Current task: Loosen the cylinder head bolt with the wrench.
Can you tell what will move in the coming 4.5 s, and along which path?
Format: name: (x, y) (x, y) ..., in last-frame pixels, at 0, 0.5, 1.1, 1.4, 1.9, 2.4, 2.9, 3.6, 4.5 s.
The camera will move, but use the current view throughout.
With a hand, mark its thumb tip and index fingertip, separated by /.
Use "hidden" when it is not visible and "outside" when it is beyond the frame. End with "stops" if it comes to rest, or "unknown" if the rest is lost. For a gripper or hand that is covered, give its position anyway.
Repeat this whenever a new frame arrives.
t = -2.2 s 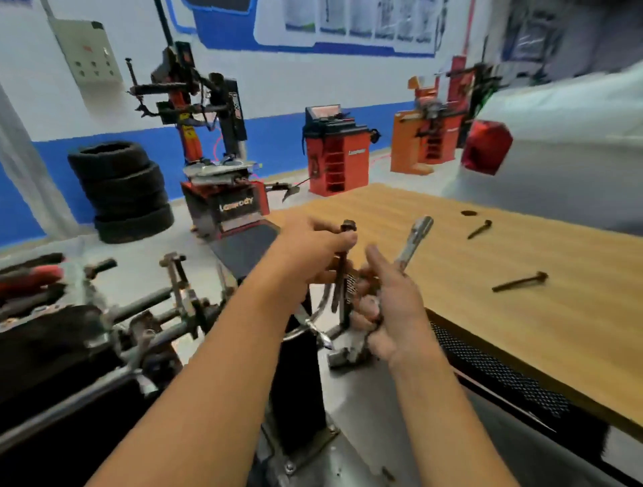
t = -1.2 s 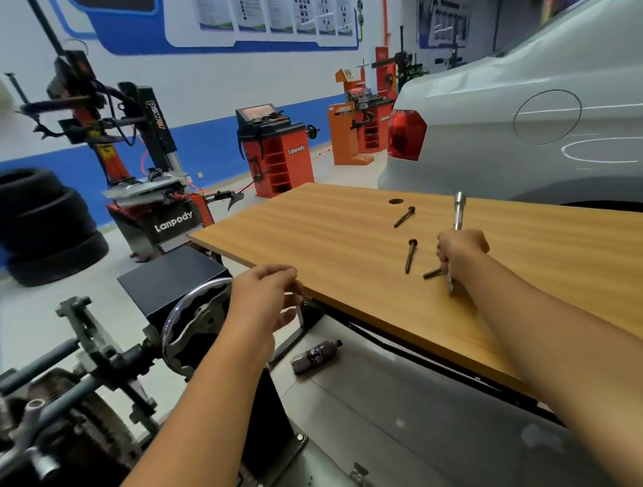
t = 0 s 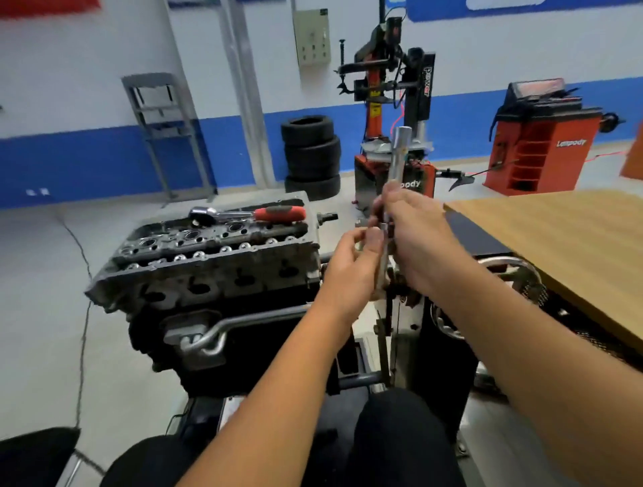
chrome socket extension bar: (391, 206) (83, 187) (85, 214) (78, 210) (112, 215) (105, 222) (45, 228) (60, 228) (70, 219)
red-handled ratchet wrench: (249, 215) (266, 217) (283, 220) (273, 207) (264, 227) (265, 236) (249, 226) (206, 207) (155, 160)
left hand: (380, 229)/(385, 236) (87, 189)/(114, 211) (102, 215)/(105, 214) (95, 207)/(97, 208) (135, 222)/(135, 222) (130, 222)/(125, 223) (72, 228)/(68, 229) (84, 232)/(75, 230) (88, 227)/(80, 225)
right hand: (385, 180)/(369, 213) (235, 218)/(248, 212) (229, 217)/(245, 218) (210, 146)/(206, 162) (187, 154)/(193, 173) (182, 161)/(184, 174) (148, 158)/(150, 156) (74, 160)/(81, 149) (2, 164)/outside

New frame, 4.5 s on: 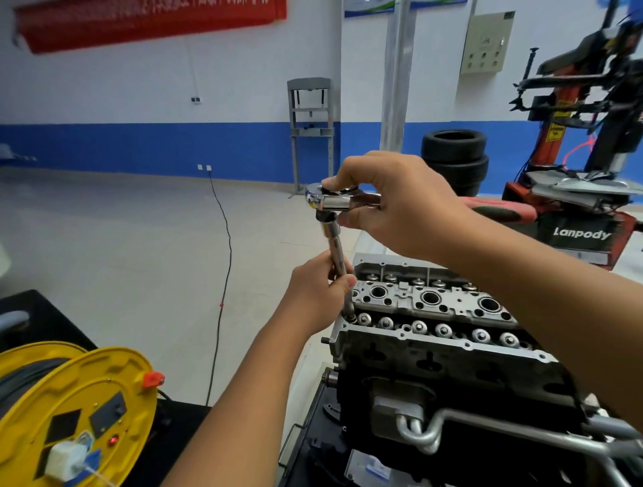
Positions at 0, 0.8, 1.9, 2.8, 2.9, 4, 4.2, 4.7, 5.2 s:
chrome socket extension bar: (340, 263) (352, 266) (380, 245) (325, 247) (322, 242) (334, 237) stops
red-handled ratchet wrench: (417, 206) (504, 204) (498, 272) (409, 248) (412, 249) (428, 187) (401, 182) (427, 167) (441, 174)
left hand: (350, 273)/(352, 274) (359, 276)/(360, 283) (393, 231)/(400, 241) (339, 222)/(337, 252) (342, 225)/(334, 255) (351, 217)/(354, 252) (354, 218)/(354, 255) (356, 229)/(367, 237) (358, 230)/(352, 238)
right hand: (334, 215)/(323, 188) (356, 225)/(348, 201) (369, 205)/(391, 198) (404, 285)/(392, 230) (419, 287)/(411, 242) (520, 128)/(520, 147) (450, 126)/(456, 134) (370, 157)/(379, 167) (371, 163)/(363, 175)

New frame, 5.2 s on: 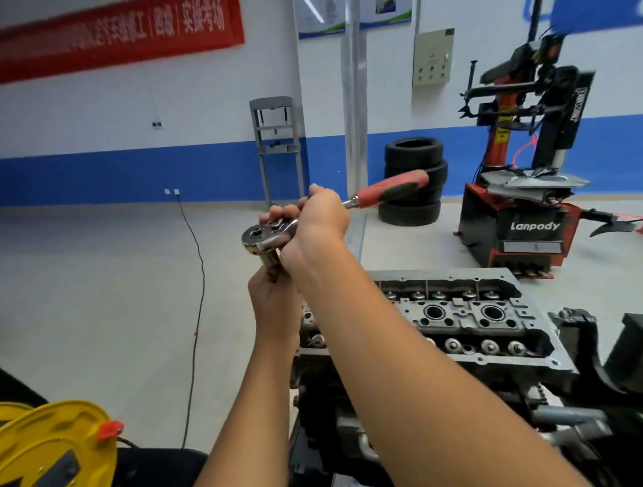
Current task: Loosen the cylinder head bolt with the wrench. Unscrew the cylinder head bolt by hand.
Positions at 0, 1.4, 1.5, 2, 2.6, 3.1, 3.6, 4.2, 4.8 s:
chrome socket extension bar: (273, 268) (283, 273) (283, 274) (277, 273) (284, 288) (286, 280) (280, 288) (282, 280) (289, 286)
red-handled ratchet wrench: (344, 206) (305, 244) (307, 244) (277, 163) (391, 304) (422, 319) stops
left hand: (299, 254)/(292, 264) (306, 266)/(294, 288) (306, 267)/(291, 290) (298, 263)/(286, 291) (283, 289)/(298, 283) (300, 283)/(292, 277) (287, 308)/(294, 286) (286, 299)/(299, 282) (295, 305)/(302, 286)
right hand: (302, 189)/(293, 203) (302, 244)/(288, 229) (301, 243)/(283, 228) (309, 168)/(259, 144) (362, 282)/(362, 280) (274, 233)/(273, 252) (269, 257)/(260, 279) (278, 258)/(269, 279) (277, 272)/(270, 282)

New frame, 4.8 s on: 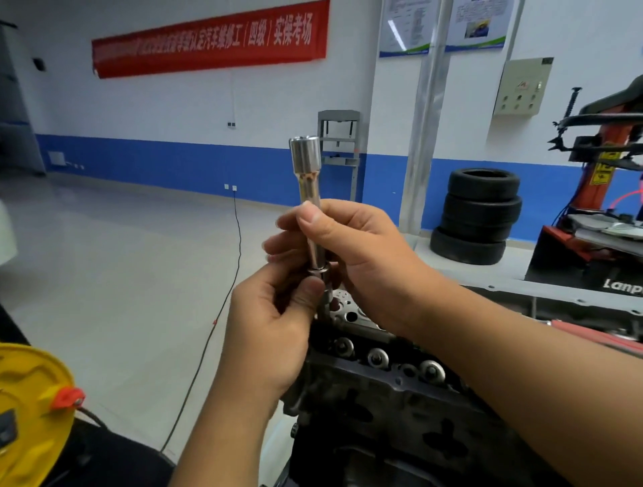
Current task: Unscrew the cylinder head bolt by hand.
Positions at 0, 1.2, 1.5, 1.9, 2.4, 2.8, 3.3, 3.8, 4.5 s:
chrome socket extension bar: (314, 241) (314, 240) (325, 239) (329, 237) (310, 240) (318, 237) (309, 237) (308, 238) (303, 237)
left hand: (318, 276)/(335, 245) (337, 292)/(330, 261) (343, 270)/(346, 254) (345, 277)/(331, 249) (349, 283)/(322, 253) (323, 276)/(335, 258) (316, 263)/(336, 248) (308, 257)/(336, 248) (304, 266)/(323, 252)
right hand: (300, 211)/(286, 228) (309, 196)/(288, 222) (309, 204)/(308, 218) (307, 214)/(318, 225) (299, 202)/(283, 230) (308, 203)/(292, 225) (309, 198)/(292, 229) (301, 206)/(284, 236) (295, 206)/(278, 241)

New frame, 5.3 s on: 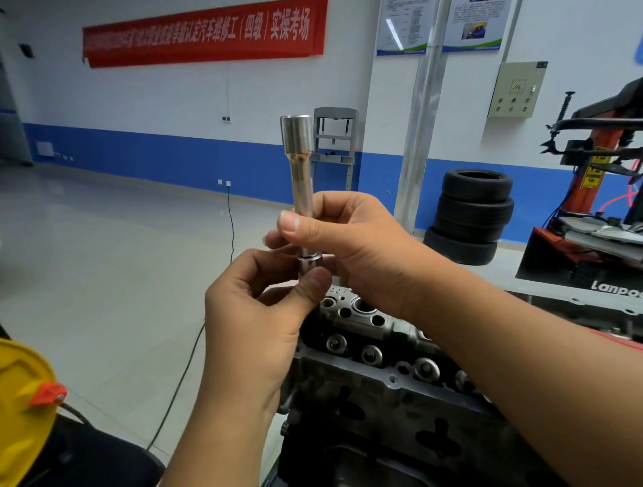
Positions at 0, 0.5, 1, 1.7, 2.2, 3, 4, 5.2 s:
chrome socket extension bar: (306, 227) (293, 225) (295, 226) (295, 227) (294, 227) (305, 221) (294, 221) (292, 224)
left hand: (322, 273)/(312, 258) (321, 267)/(308, 253) (312, 261)/(306, 258) (291, 256)/(322, 237) (291, 255)/(321, 240) (308, 252)/(308, 230) (306, 257)/(315, 231) (328, 259)/(326, 246)
right hand: (281, 230)/(287, 235) (283, 232)/(288, 235) (283, 225)/(291, 229) (287, 219)/(281, 230) (287, 223)/(281, 232) (282, 212)/(279, 232) (289, 204)/(272, 225) (294, 198)/(288, 226)

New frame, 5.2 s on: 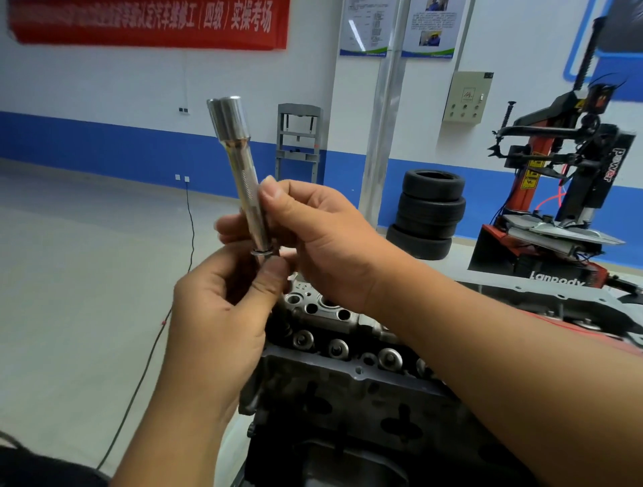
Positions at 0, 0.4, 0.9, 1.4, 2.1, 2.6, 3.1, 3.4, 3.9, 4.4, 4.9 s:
chrome socket extension bar: (255, 219) (256, 220) (267, 218) (258, 219) (260, 217) (262, 217) (263, 216) (261, 216) (262, 214) (274, 212) (263, 214)
left hand: (293, 255)/(291, 242) (289, 264)/(271, 262) (278, 267)/(274, 257) (277, 266)/(268, 248) (263, 253)/(284, 228) (265, 253)/(284, 229) (275, 253)/(283, 230) (290, 259)/(279, 225) (289, 254)/(287, 230) (285, 254)/(284, 242) (271, 252)/(283, 243)
right hand: (258, 192)/(251, 221) (249, 213)/(252, 222) (243, 211)/(246, 217) (246, 205)/(237, 220) (254, 204)/(251, 224) (255, 200)/(244, 221) (259, 190)/(238, 219) (247, 211)/(241, 228) (251, 199)/(249, 222) (254, 196)/(246, 226) (260, 183)/(246, 218)

